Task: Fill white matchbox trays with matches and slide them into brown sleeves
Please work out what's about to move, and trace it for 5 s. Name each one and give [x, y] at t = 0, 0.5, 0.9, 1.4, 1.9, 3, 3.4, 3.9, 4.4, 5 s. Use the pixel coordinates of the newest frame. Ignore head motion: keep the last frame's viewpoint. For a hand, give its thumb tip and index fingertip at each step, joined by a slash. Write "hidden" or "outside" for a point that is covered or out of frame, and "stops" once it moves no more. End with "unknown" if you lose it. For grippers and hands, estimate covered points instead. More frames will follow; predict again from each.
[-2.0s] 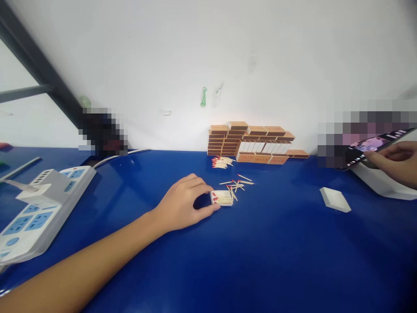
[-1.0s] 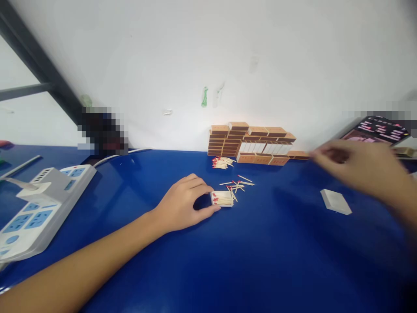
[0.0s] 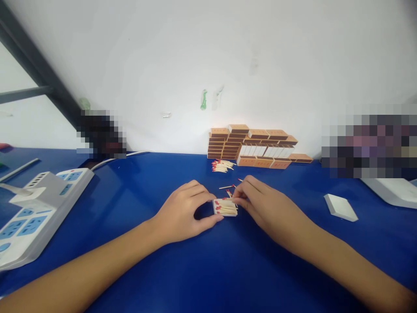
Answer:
white matchbox tray: [225, 207] [226, 208] [227, 210] [227, 207] [220, 190] [222, 198] [227, 209] stops
small bunch of matches: [231, 197] [231, 196] [231, 196] [231, 195] [234, 201] [243, 186] [227, 208] [226, 211] hidden hidden
left hand: [223, 217]/[219, 202] [224, 217]/[222, 203] [224, 219]/[224, 202] [225, 218]/[223, 201] [217, 199]/[212, 186] [220, 207]/[216, 194] [226, 221]/[222, 203] [225, 223]/[222, 206] [225, 221]/[221, 206] [224, 220]/[221, 205]
right hand: [237, 194]/[240, 199] [232, 202]/[235, 207] [232, 201]/[235, 205] [233, 202]/[235, 204] [234, 205]/[245, 203] [250, 187]/[254, 190] [234, 206]/[238, 210] [234, 211]/[235, 213] stops

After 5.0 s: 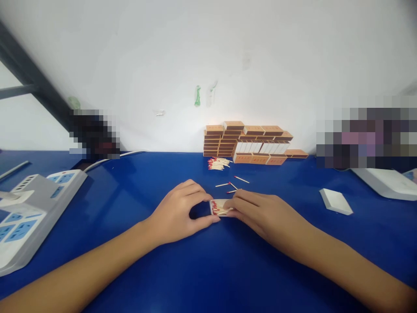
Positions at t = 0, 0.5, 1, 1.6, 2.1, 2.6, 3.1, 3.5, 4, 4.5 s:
pair of red-tipped matches: [233, 188] [233, 188] [233, 188] [234, 192] [240, 188] [237, 189] [222, 208] hidden hidden hidden
right hand: [232, 212]/[230, 214] [235, 207]/[229, 209] [243, 202]/[231, 202] [239, 193]/[239, 195] [240, 188]/[248, 195] [242, 188]/[246, 195] [229, 210]/[228, 212] [230, 211]/[234, 215] [232, 210]/[234, 215] [234, 205]/[230, 205]

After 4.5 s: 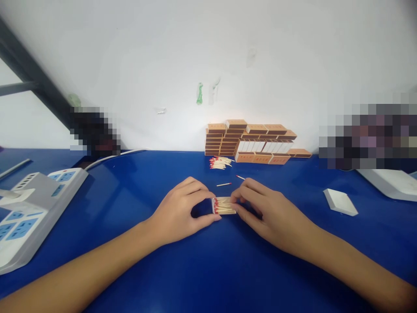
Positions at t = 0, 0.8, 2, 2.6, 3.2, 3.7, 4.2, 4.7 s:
white matchbox tray: [223, 205] [225, 211] [226, 214] stops
left hand: [220, 217]/[218, 200] [222, 222]/[220, 205] [224, 226]/[221, 207] [224, 225]/[220, 208] [224, 226]/[220, 208] stops
right hand: [237, 204]/[232, 205] [232, 209]/[232, 210] [232, 214]/[225, 212] [232, 211]/[233, 213] [232, 211]/[231, 214] [232, 212]/[226, 215] [230, 216]/[226, 218] [230, 217]/[224, 217]

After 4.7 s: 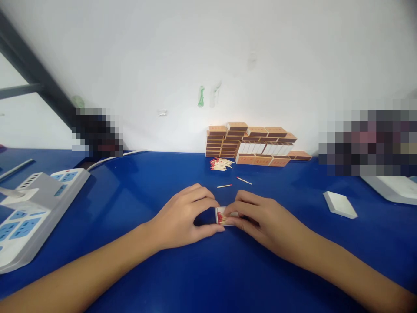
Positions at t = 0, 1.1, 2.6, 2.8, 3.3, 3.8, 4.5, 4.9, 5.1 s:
red-tipped match: [244, 181] [244, 181] [242, 183] [241, 181] [237, 185] [229, 200] [224, 209] [224, 211] hidden
right hand: [230, 219]/[225, 219] [236, 208]/[232, 212] [246, 180]/[250, 186] [246, 178]/[249, 184] [243, 184]/[239, 189] [236, 199]/[234, 202] [233, 211]/[227, 213] [230, 214]/[227, 216] [231, 214]/[229, 216]

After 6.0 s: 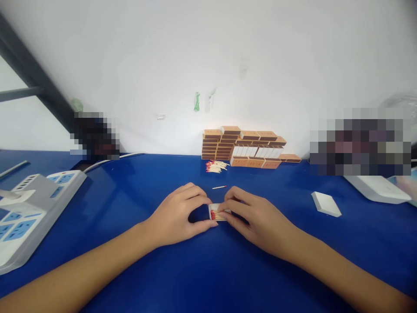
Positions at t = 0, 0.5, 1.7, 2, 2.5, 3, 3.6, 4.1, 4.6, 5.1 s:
red-tipped match: [219, 187] [219, 187] [219, 187] [219, 187] [218, 188] [229, 186] [230, 190] [221, 195] [217, 205] hidden
right hand: [225, 213]/[222, 216] [225, 212]/[223, 217] [225, 213]/[223, 217] [226, 209]/[222, 212] [220, 188]/[218, 187] [231, 185]/[223, 184] [230, 186]/[229, 189] [227, 189]/[227, 193] [224, 203]/[221, 207] [222, 211]/[220, 213]

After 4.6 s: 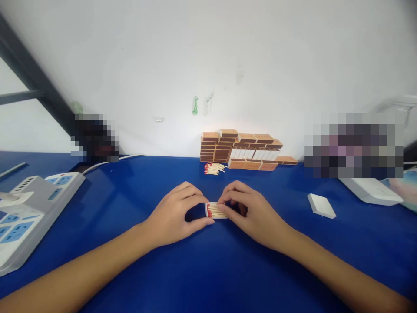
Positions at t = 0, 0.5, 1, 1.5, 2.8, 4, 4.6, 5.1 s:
right hand: [222, 204]/[219, 209] [219, 213]/[217, 215] [219, 213]/[216, 216] [219, 213]/[215, 208] [218, 215]/[216, 211] [218, 215]/[216, 211] [219, 214]/[216, 211] [225, 199]/[222, 202]

